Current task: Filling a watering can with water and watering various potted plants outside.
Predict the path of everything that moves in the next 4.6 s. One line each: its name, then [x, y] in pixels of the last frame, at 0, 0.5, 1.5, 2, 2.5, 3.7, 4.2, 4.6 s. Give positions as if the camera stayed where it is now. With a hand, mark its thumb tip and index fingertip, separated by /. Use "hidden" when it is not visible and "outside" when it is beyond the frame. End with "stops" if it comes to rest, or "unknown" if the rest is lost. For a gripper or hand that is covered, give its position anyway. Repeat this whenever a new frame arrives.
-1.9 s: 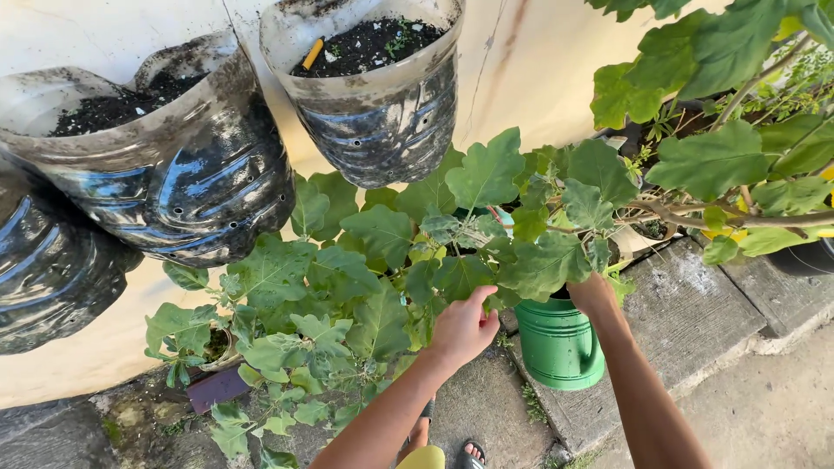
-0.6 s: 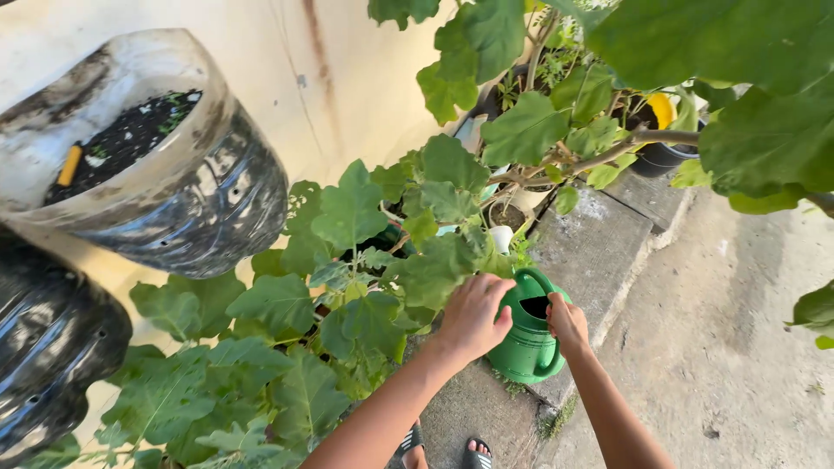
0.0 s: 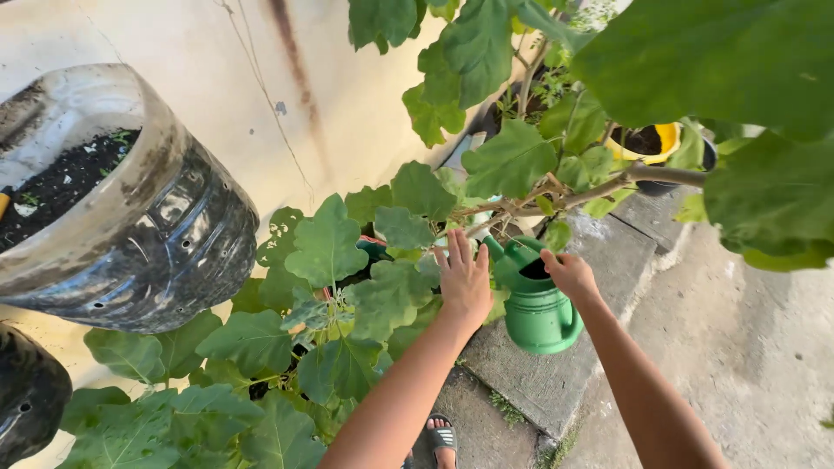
green watering can: [540, 302] [553, 250] [556, 249] [559, 248] [559, 247] [510, 257] [524, 302] [536, 299]
left hand: [486, 292]/[480, 242] [489, 285]/[491, 253] [477, 287]/[481, 259] [474, 286]/[479, 261] [477, 287]/[480, 260] [491, 331]/[498, 319] [448, 370]/[444, 339] [447, 389]/[441, 359]
right hand: [545, 251]/[549, 268] [541, 202]/[533, 194] [530, 207]/[529, 193] [532, 210]/[536, 198] [529, 203]/[536, 194] [531, 218]/[533, 237] [518, 246]/[531, 258] [524, 240]/[538, 252]

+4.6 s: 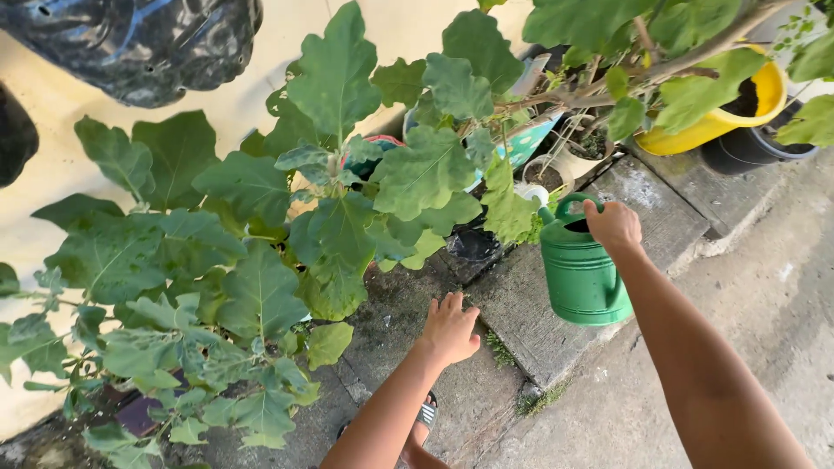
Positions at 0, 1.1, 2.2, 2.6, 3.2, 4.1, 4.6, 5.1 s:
green watering can: [584, 267] [584, 296] [786, 443] [814, 365] [756, 189] [521, 110] [471, 86] [474, 51]
left hand: [474, 338]/[471, 308] [490, 355]/[490, 323] [674, 408]/[669, 352] [708, 335]/[688, 292] [705, 198]/[672, 171] [536, 123]/[511, 121] [454, 88]/[439, 94] [453, 61]/[432, 66]
right hand: [584, 201]/[598, 217] [641, 270]/[631, 290] outside outside [807, 160]/[794, 184] [554, 79]/[555, 87] [452, 61]/[459, 70] [453, 33]/[463, 45]

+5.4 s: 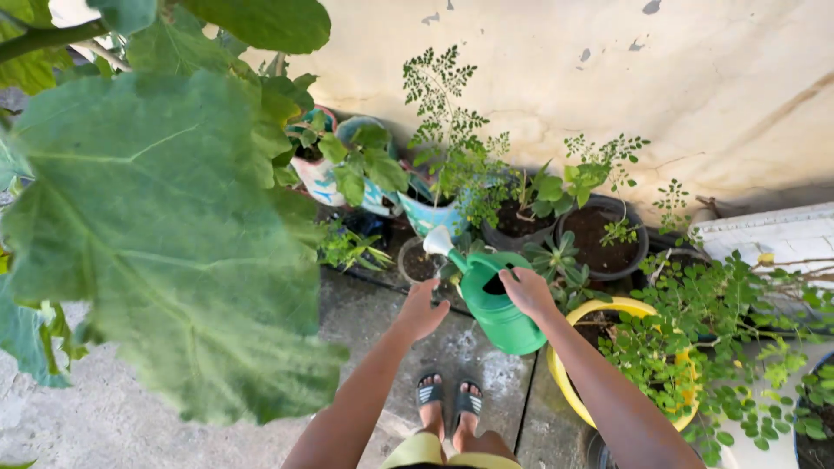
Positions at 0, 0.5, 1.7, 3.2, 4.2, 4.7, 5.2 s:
green watering can: [502, 302] [537, 260] [546, 254] [568, 139] [557, 95] [554, 87] [581, 122]
left hand: [446, 304]/[434, 280] [475, 295]/[457, 278] [486, 285]/[466, 270] [520, 266]/[499, 234] [516, 261]/[495, 235] [509, 263]/[491, 235] [505, 266]/[487, 235]
right hand: [503, 271]/[511, 282] [507, 229]/[520, 227] [507, 212]/[529, 207] [521, 169]/[536, 162] [513, 148]/[517, 149] [514, 148]/[519, 146] [510, 131]/[518, 118]

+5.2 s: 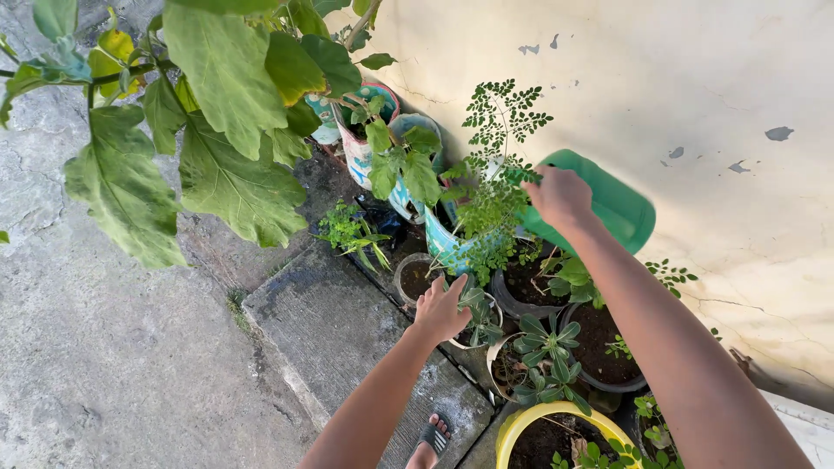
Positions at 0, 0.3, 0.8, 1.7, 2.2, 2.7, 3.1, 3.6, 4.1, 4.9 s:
green watering can: [596, 206] [559, 241] [448, 350] [132, 224] [21, 154] outside outside outside outside outside
left hand: [466, 312]/[463, 275] [446, 319]/[445, 283] [338, 356]/[324, 319] [46, 327]/[23, 306] outside outside outside outside outside outside
right hand: [525, 185]/[538, 176] [610, 174]/[608, 198] [505, 334]/[488, 349] [185, 186]/[179, 214] [66, 118]/[62, 145] [4, 8]/[0, 29] outside outside outside outside

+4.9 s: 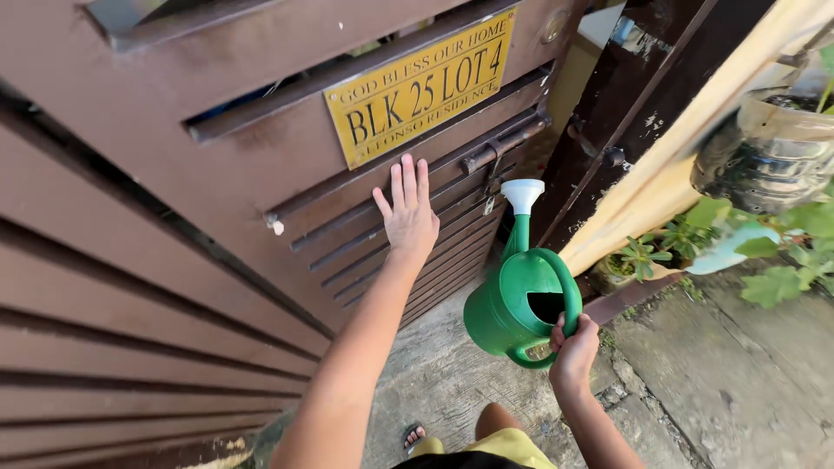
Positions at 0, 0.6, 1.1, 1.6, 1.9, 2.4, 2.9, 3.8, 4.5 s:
green watering can: [516, 305] [527, 282] [553, 184] [552, 82] [533, 66] [495, 65] [506, 47] [569, 7] outside
brown slatted metal gate: [378, 169] [362, 162] [344, 109] [331, 51] [292, 71] [260, 222] [316, 323] hidden hidden
left hand: [430, 218]/[420, 163] [441, 203]/[423, 157] [534, 181]/[498, 136] [559, 122]/[556, 93] [517, 123]/[507, 93] [484, 130]/[459, 132] [496, 171]/[479, 179] [537, 12]/[520, 22] outside
right hand: [585, 314]/[563, 321] [588, 294]/[565, 298] [602, 184]/[583, 194] [595, 81]/[578, 90] [583, 55]/[566, 69] [539, 38]/[535, 53] [524, 0]/[532, 13] outside/[608, 4] outside/[729, 9]

